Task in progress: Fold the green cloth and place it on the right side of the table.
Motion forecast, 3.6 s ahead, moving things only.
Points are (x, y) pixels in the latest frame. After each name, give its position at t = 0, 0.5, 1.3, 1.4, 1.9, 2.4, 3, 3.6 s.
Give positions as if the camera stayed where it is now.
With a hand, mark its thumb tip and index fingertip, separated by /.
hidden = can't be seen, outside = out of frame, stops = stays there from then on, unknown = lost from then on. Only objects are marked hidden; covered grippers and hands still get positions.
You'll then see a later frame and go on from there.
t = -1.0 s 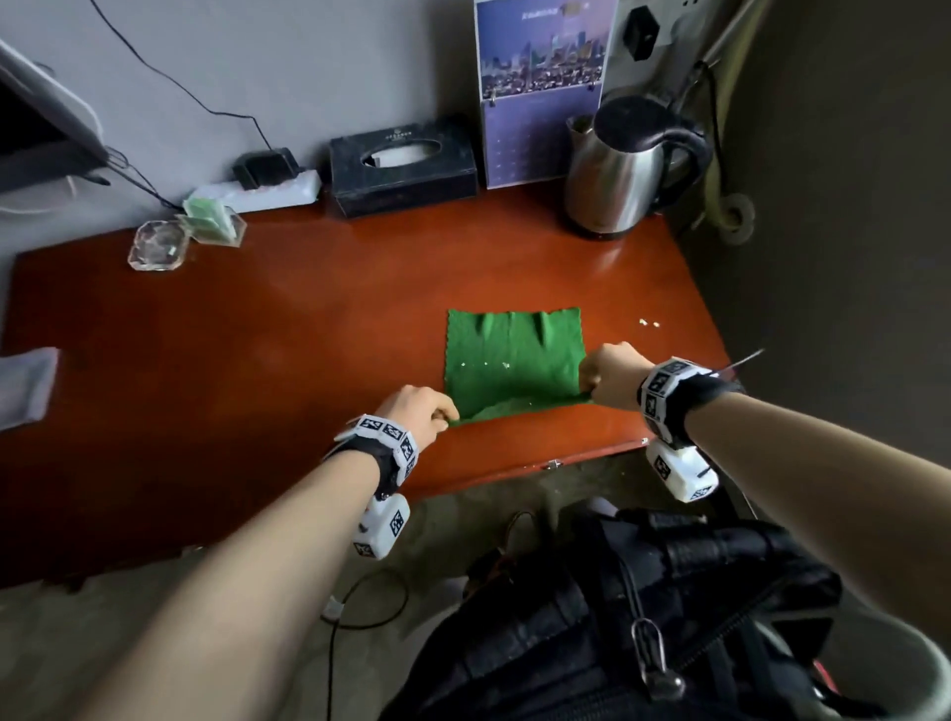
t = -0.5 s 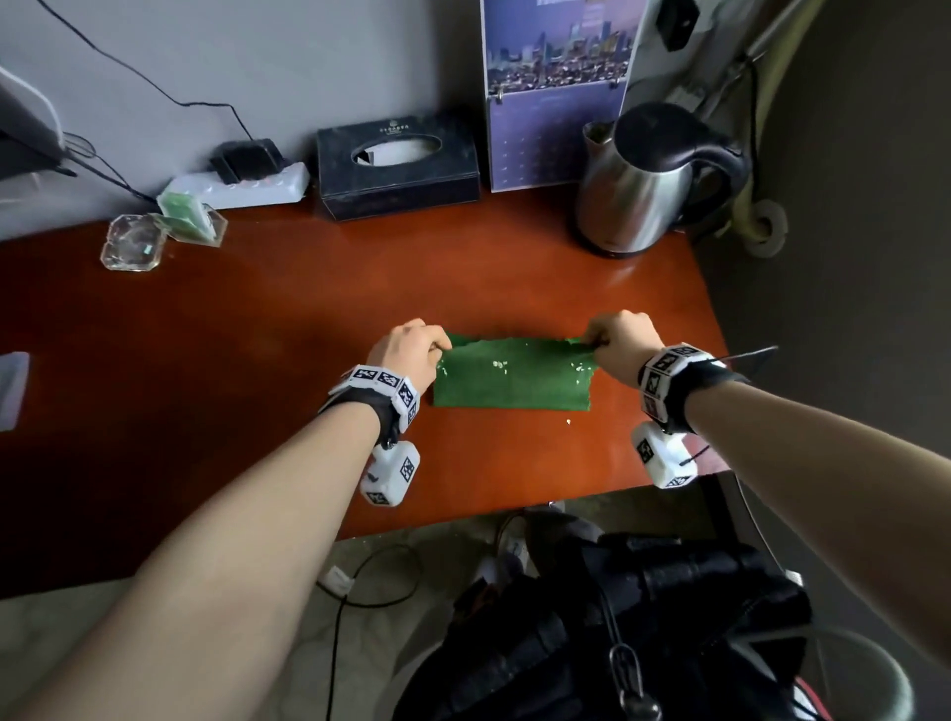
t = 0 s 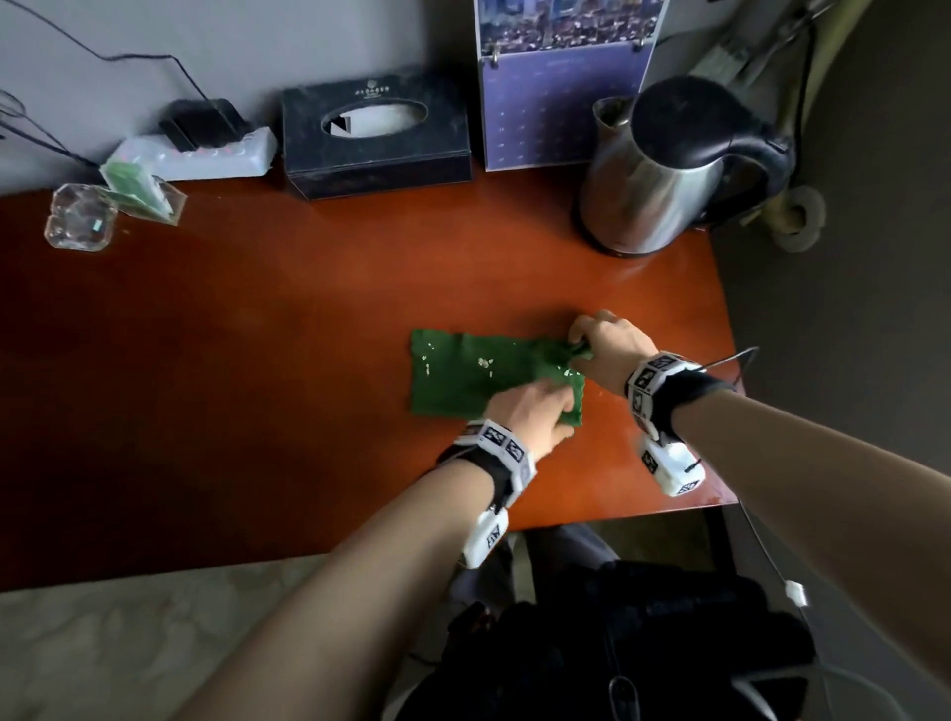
green cloth: (490, 373) (469, 362) (457, 368) (462, 368) (449, 376) (255, 400) outside outside
left hand: (573, 426)/(565, 403) (513, 392)/(505, 390) (432, 353)/(405, 338) (444, 355)/(408, 340) (435, 365)/(423, 365) (229, 389)/(217, 387) outside outside
right hand: (572, 363)/(574, 340) (535, 348)/(549, 356) (476, 355)/(493, 332) (477, 356)/(489, 334) (467, 348)/(460, 345) (263, 389)/(270, 359) outside outside

